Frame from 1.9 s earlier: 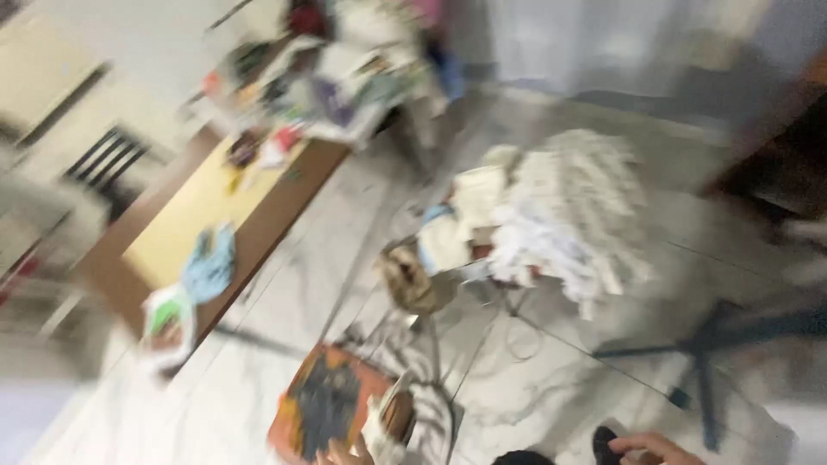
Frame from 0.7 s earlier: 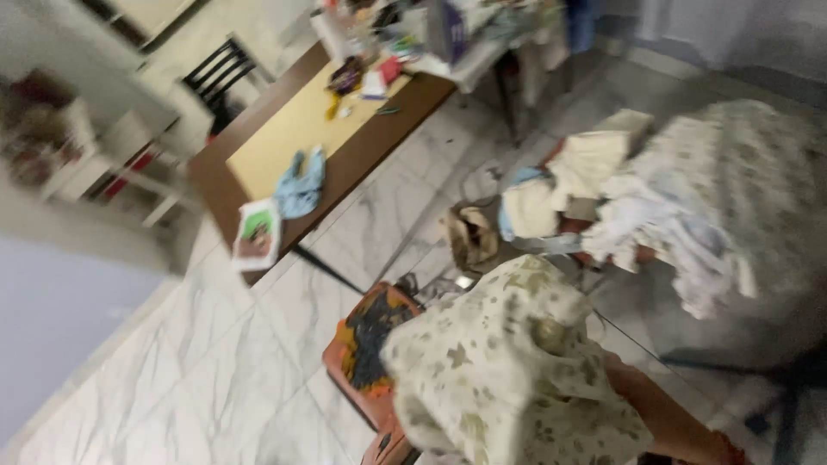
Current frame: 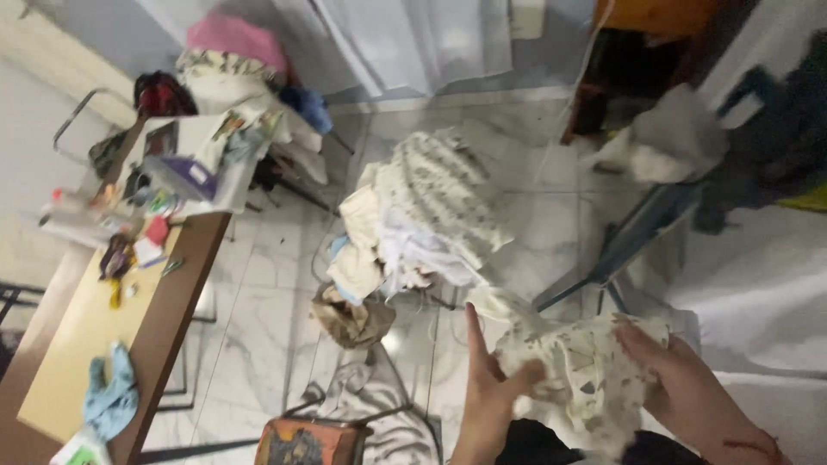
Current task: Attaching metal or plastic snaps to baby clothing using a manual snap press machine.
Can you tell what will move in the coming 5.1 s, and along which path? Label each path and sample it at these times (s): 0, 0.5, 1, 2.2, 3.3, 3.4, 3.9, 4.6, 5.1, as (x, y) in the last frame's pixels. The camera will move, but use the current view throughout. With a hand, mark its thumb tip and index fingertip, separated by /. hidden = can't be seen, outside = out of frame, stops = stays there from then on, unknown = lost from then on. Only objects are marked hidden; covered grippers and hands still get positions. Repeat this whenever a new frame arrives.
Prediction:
cream leaf-print baby garment: (578, 372) (735, 286) (686, 265) (715, 270) (794, 197) (779, 201) (755, 222) (779, 226) (802, 222)
left hand: (539, 362)/(470, 302) (630, 317)/(600, 279) (596, 236)/(611, 239) (591, 271)/(592, 277) (712, 253)/(746, 260) (700, 262)/(738, 265) (668, 277)/(715, 269) (678, 286)/(726, 276) (699, 273)/(739, 276)
right hand: (622, 343)/(604, 328) (744, 240)/(733, 245) (698, 272)/(702, 241) (786, 275)/outside (770, 173)/(786, 167) (759, 171)/(775, 155) (749, 191)/(747, 187) (746, 210)/(729, 193) (800, 181)/(808, 184)

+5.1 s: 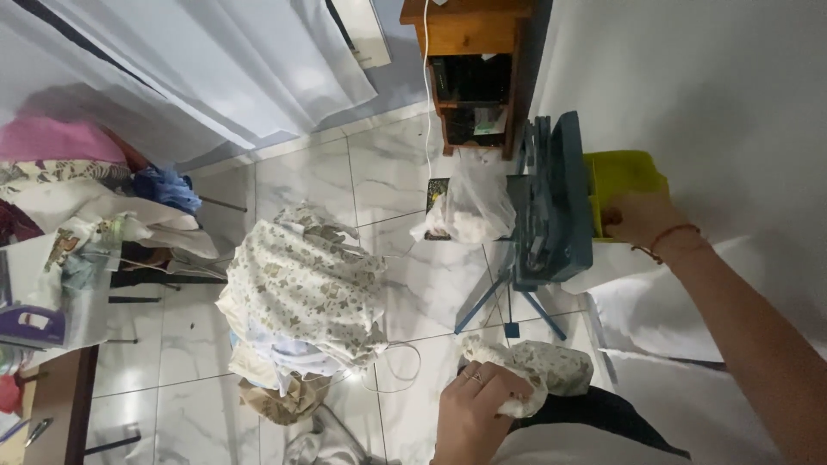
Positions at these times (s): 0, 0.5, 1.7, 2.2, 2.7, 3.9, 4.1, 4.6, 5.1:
cream leaf-print baby garment: (532, 369) (536, 362) (536, 365) (538, 346) (522, 330) (510, 337) (512, 335) (526, 339) (545, 338)
left hand: (497, 385)/(523, 393) (489, 393)/(522, 389) (501, 389)/(522, 387) (501, 387)/(526, 363) (495, 373)/(513, 350) (495, 337)/(497, 350) (492, 340)/(501, 350) (516, 383)/(507, 368) (529, 347)/(516, 351)
right hand: (595, 223)/(605, 219) (601, 218)/(608, 218) (610, 214)/(617, 210) (529, 287)/(555, 292) (525, 285)/(538, 271) (534, 356)/(528, 355) (530, 361)/(528, 353) (548, 336)/(550, 349) (556, 330)/(546, 325)

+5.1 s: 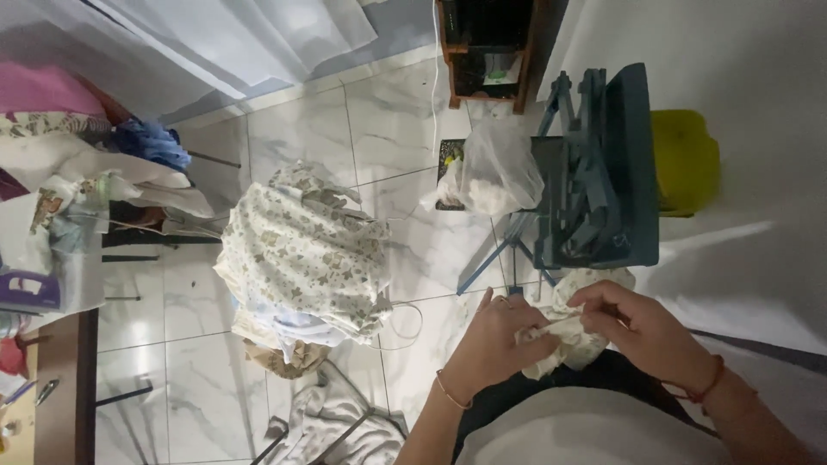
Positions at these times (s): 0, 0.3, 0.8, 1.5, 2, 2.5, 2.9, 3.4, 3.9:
cream leaf-print baby garment: (571, 325) (561, 305) (545, 281) (542, 277) (539, 273) (527, 301) (543, 312) (535, 310) (549, 313)
left hand: (556, 339)/(540, 341) (542, 274)/(535, 287) (534, 256)/(531, 257) (532, 261)/(532, 260) (548, 289)/(542, 281) (564, 327)/(561, 336) (556, 339)/(555, 345) (564, 341)/(566, 354) (565, 338)/(564, 345)
right hand: (582, 316)/(570, 308) (567, 268)/(572, 260) (541, 247)/(550, 233) (546, 257)/(549, 238) (573, 268)/(573, 262) (602, 194)/(609, 184) (608, 191)/(614, 188) (616, 182)/(621, 176) (553, 268)/(570, 227)

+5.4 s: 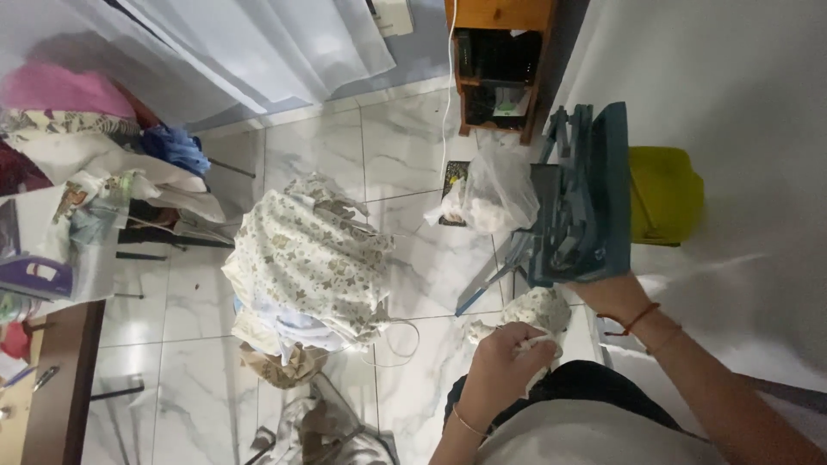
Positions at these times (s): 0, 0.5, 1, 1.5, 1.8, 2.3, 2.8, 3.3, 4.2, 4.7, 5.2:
cream leaf-print baby garment: (532, 318) (519, 317) (525, 347) (530, 351) (551, 356) (553, 332) (533, 294) (530, 291) (527, 302) (581, 345) (571, 333)
left hand: (548, 345)/(546, 355) (544, 348)/(546, 356) (515, 387)/(526, 383) (537, 359)/(517, 339) (543, 347)/(538, 334) (540, 309)/(539, 310) (530, 269)/(522, 274) (526, 273)/(518, 280) (538, 302)/(531, 306) (566, 326)/(558, 337) (561, 324)/(554, 333)
right hand: (568, 260)/(574, 248) (554, 281)/(547, 276) (565, 357)/(560, 359) (544, 369)/(548, 364) (572, 373)/(558, 341) (562, 313)/(570, 325) (531, 277)/(542, 282) (537, 272)/(549, 264) (561, 288)/(563, 282) (600, 217)/(604, 199) (600, 208)/(606, 191)

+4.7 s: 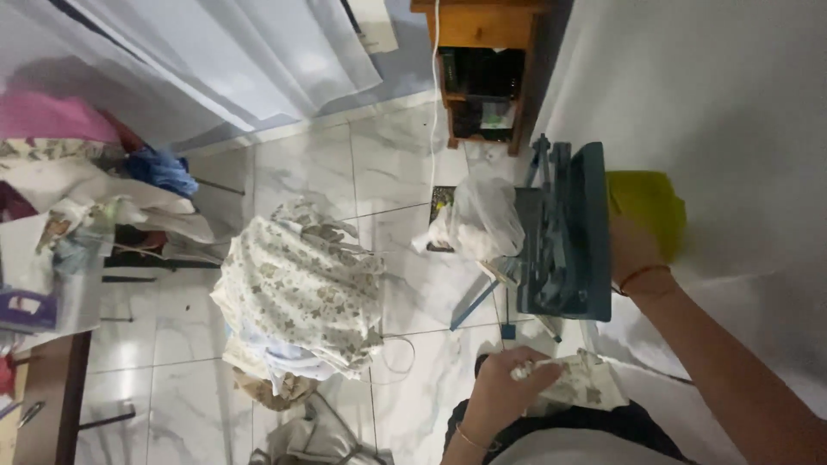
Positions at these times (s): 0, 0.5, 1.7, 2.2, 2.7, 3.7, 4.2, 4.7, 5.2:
cream leaf-print baby garment: (571, 380) (561, 368) (557, 369) (562, 372) (565, 373) (563, 377) (564, 376) (561, 376) (553, 371)
left hand: (555, 360)/(548, 370) (550, 360)/(543, 367) (540, 360)/(533, 368) (544, 364)/(537, 368) (545, 367)/(539, 372) (547, 371)/(538, 380) (548, 369)/(541, 375) (541, 368)/(534, 372) (536, 367)/(528, 368)
right hand: (587, 239)/(589, 221) (586, 230)/(591, 213) (590, 276)/(567, 287) (622, 227)/(623, 232) (619, 238)/(615, 231) (622, 238)/(626, 231) (631, 222)/(636, 224) (619, 243)/(622, 246) (545, 278)/(557, 267)

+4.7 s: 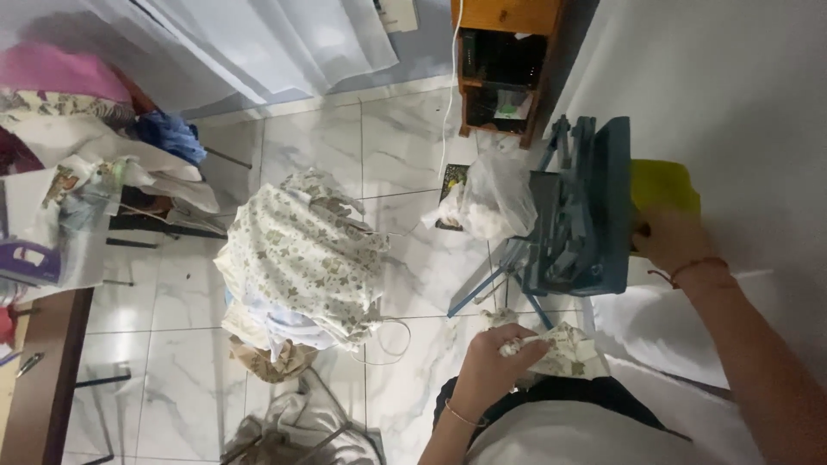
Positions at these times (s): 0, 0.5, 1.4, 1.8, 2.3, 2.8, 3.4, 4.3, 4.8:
cream leaf-print baby garment: (563, 351) (555, 346) (516, 358) (500, 346) (466, 345) (470, 354) (466, 335) (454, 346) (442, 359)
left hand: (544, 342)/(536, 347) (539, 341)/(530, 343) (454, 366)/(459, 347) (436, 348)/(407, 346) (451, 350)/(451, 352) (449, 355)/(451, 362) (475, 374)/(457, 373) (439, 367)/(440, 370) (383, 406)/(387, 401)
right hand: (630, 229)/(633, 233) (555, 256)/(566, 247) (562, 358)/(562, 353) (514, 331)/(528, 344) (491, 334)/(494, 350) (483, 339)/(499, 357) (483, 337)/(502, 359) (469, 350)/(480, 334) (475, 325)/(470, 319)

